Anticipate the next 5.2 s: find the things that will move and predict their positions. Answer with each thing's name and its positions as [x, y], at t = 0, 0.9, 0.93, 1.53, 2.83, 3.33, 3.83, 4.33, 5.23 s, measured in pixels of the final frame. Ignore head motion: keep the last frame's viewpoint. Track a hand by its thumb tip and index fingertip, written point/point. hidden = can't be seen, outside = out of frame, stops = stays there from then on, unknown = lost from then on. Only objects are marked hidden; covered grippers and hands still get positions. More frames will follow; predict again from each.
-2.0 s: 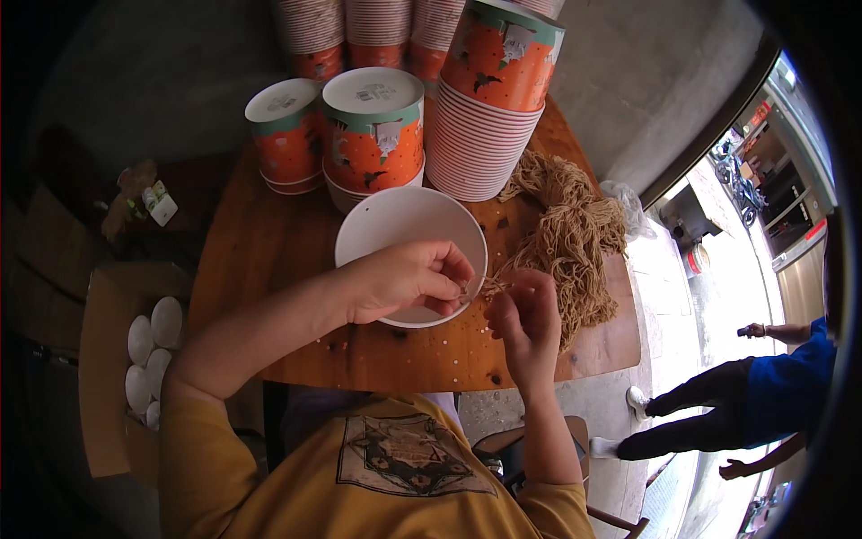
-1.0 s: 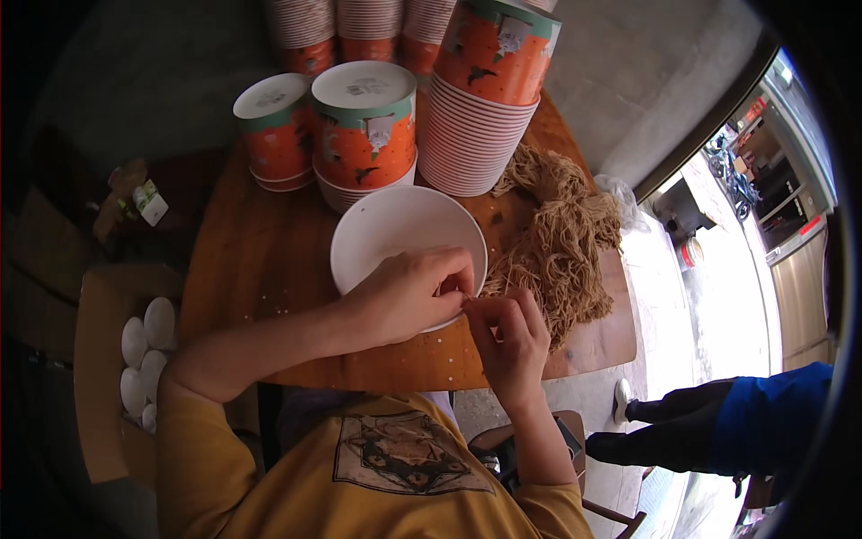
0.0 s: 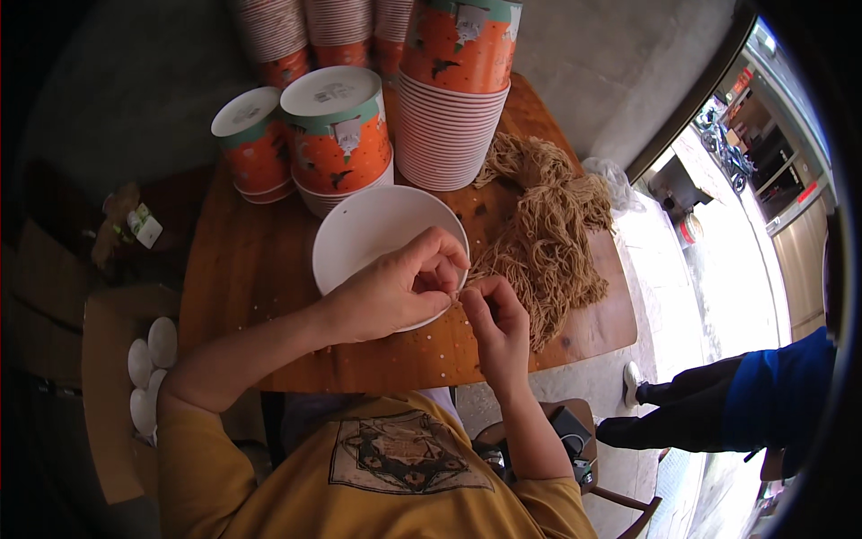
orange paper bucket with white inside: [391, 253] [392, 250] [393, 251] [391, 252] [392, 251] [388, 256] [414, 274] [415, 251] [402, 248]
piece of tan twine: [457, 296] [448, 301] [448, 302] [449, 304] [451, 304] [462, 313] [386, 303] [397, 262] [381, 265]
left hand: [446, 303]/[458, 270] [433, 298]/[439, 282] [432, 297]/[438, 285] [428, 296]/[439, 292] [440, 295]/[433, 290] [407, 335]/[399, 316] [365, 315]/[355, 309] [370, 290]/[364, 287] [348, 315]/[359, 310]
right hand: [462, 296]/[467, 298] [457, 307]/[462, 299] [457, 308]/[462, 299] [461, 313]/[465, 303] [457, 318]/[465, 307] [487, 328]/[492, 321] [397, 281]/[404, 271] [416, 242]/[428, 243] [405, 241]/[415, 237]

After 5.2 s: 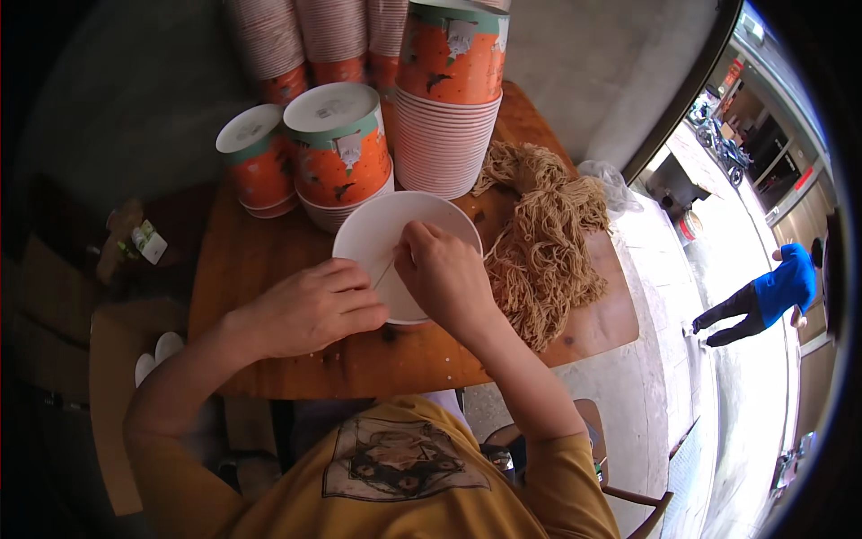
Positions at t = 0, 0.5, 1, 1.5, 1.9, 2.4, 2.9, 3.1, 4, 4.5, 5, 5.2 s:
orange paper bucket with white inside: [404, 256] [365, 287] [368, 271] [368, 271] [368, 271] [368, 271] [367, 273] [363, 271] [372, 265] [372, 266] [365, 265] [362, 263]
piece of tan twine: [385, 272] [429, 238] [415, 249] [470, 329] [436, 247] [449, 270] [440, 279] [442, 270] [444, 286] [444, 289] [436, 282] [432, 279]
left hand: [355, 321]/[365, 316] [305, 255]/[310, 256] [491, 316]/[473, 276] [445, 358]/[439, 356] [462, 293]/[459, 282] [435, 315]/[442, 294] [399, 339]/[406, 313] [400, 333]/[403, 307] [417, 331]/[431, 313] [418, 340]/[414, 334] [390, 306]/[403, 292] [392, 297]/[405, 287]
right hand: [407, 249]/[417, 245] [534, 219]/[522, 218] [510, 214]/[487, 211] [509, 247]/[496, 247] [479, 295]/[472, 268] [443, 334]/[452, 330] [432, 337]/[437, 334] [431, 330]/[435, 324] [434, 325]/[433, 328] [432, 340]/[432, 340] [424, 313]/[432, 316] [419, 306]/[427, 308]

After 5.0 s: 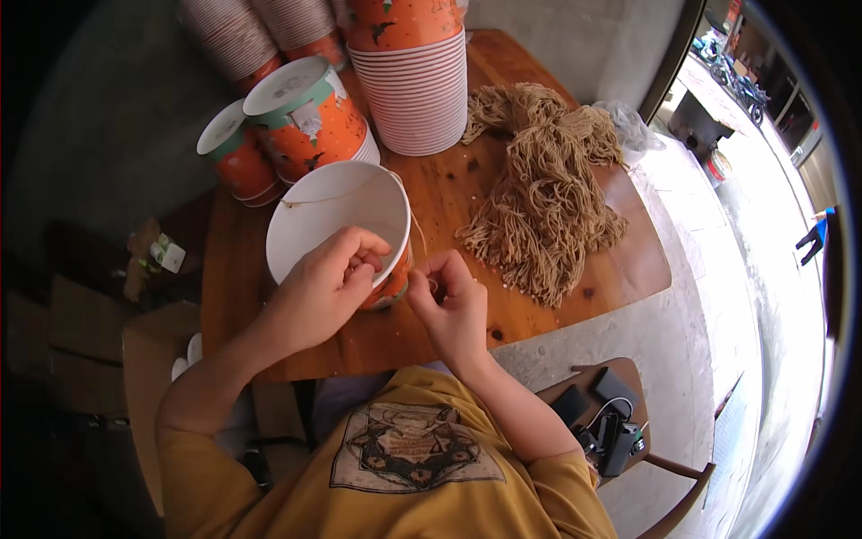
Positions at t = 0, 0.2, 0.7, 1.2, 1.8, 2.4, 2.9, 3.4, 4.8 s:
orange paper bucket with white inside: [338, 232] [338, 231] [339, 229] [341, 229] [346, 229] [349, 231] [357, 229] [359, 228] [366, 219]
piece of tan twine: [420, 240] [416, 238] [416, 238] [397, 258] [390, 234] [416, 205] [435, 225] [440, 229] [446, 238]
left hand: [367, 271]/[379, 254] [370, 262]/[385, 250] [377, 265]/[389, 257] [375, 243]/[369, 239] [392, 248]/[406, 226] [408, 243]/[410, 247] [435, 249]/[446, 260] [435, 238]/[435, 255] [437, 242]/[442, 219]
right hand: [410, 275]/[420, 277] [405, 268]/[416, 270] [398, 267]/[411, 268] [419, 258]/[426, 249] [402, 242]/[404, 242] [443, 211]/[432, 201] [423, 202]/[416, 194] [447, 251]/[455, 234] [453, 255]/[459, 236]

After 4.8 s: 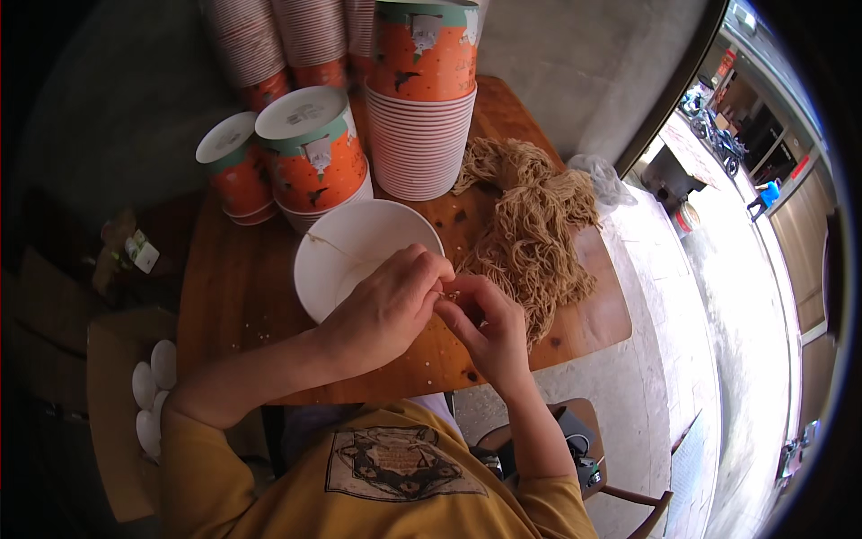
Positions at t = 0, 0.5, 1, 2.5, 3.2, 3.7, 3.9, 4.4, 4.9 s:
left hand: [435, 293]/[444, 275] [427, 302]/[436, 288] [423, 300]/[421, 291] [419, 295]/[424, 283] [418, 297]/[418, 287] [418, 293]/[421, 283] [416, 298]/[423, 286] [423, 294]/[420, 287] [416, 297]/[415, 289]
right hand: [445, 305]/[452, 288] [440, 307]/[451, 304] [434, 312]/[446, 308] [435, 300]/[437, 301] [438, 303]/[442, 305] [429, 312]/[439, 308] [436, 305]/[442, 306] [439, 303]/[442, 300] [428, 311]/[438, 306]

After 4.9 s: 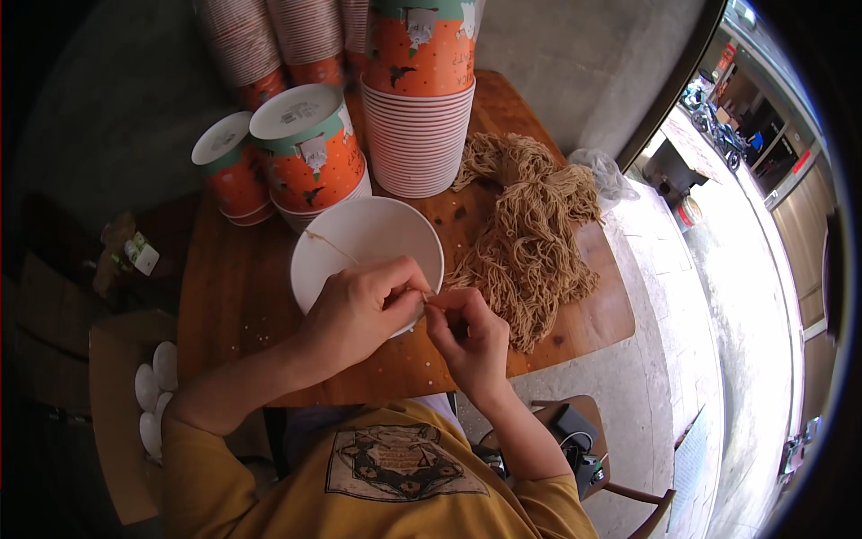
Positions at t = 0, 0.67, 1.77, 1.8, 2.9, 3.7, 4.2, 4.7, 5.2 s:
piece of tan twine: [427, 298] [426, 297] [438, 290] [438, 290] [437, 291] [440, 288] [441, 298] [439, 306] [446, 309]
left hand: [414, 297]/[413, 289] [416, 294]/[418, 272] [428, 296]/[432, 258] [428, 297]/[433, 259] [426, 300]/[429, 261] [426, 308]/[439, 269] [416, 301]/[423, 294] [417, 306]/[421, 299] [434, 316]/[428, 305]
right hand: [427, 311]/[437, 306] [426, 311]/[439, 304] [443, 308]/[450, 296] [445, 308]/[448, 296] [441, 307]/[448, 299] [447, 300]/[448, 298] [449, 309]/[451, 307] [453, 318]/[455, 315] [462, 319]/[461, 315]

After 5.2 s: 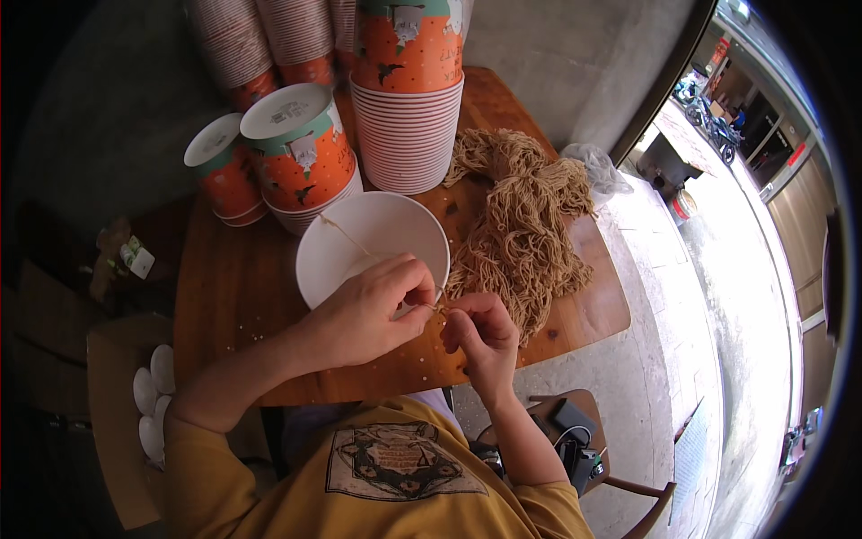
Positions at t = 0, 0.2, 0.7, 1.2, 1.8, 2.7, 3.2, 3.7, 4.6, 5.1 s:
orange paper bucket with white inside: [372, 259] [372, 259] [372, 259] [372, 259] [372, 259] [372, 259] [372, 259] [371, 262] [388, 270] [381, 270]
piece of tan twine: [436, 303] [436, 301] [436, 305] [435, 301] [444, 305] [445, 311] [443, 311] [427, 311] [351, 278] [365, 285]
left hand: [424, 311]/[418, 299] [421, 302]/[416, 292] [423, 303]/[418, 293] [418, 304]/[412, 293] [431, 311]/[431, 296] [433, 312]/[428, 301] [426, 309]/[419, 298] [420, 312]/[410, 303] [352, 297]/[343, 292] [343, 335]/[334, 324]
right hand: [453, 313]/[452, 309] [452, 313]/[450, 311] [433, 315]/[444, 296] [443, 315]/[454, 299] [448, 317]/[458, 308] [451, 317]/[452, 310] [451, 316]/[452, 297] [438, 323]/[441, 309] [367, 280]/[369, 270] [376, 264]/[385, 260]

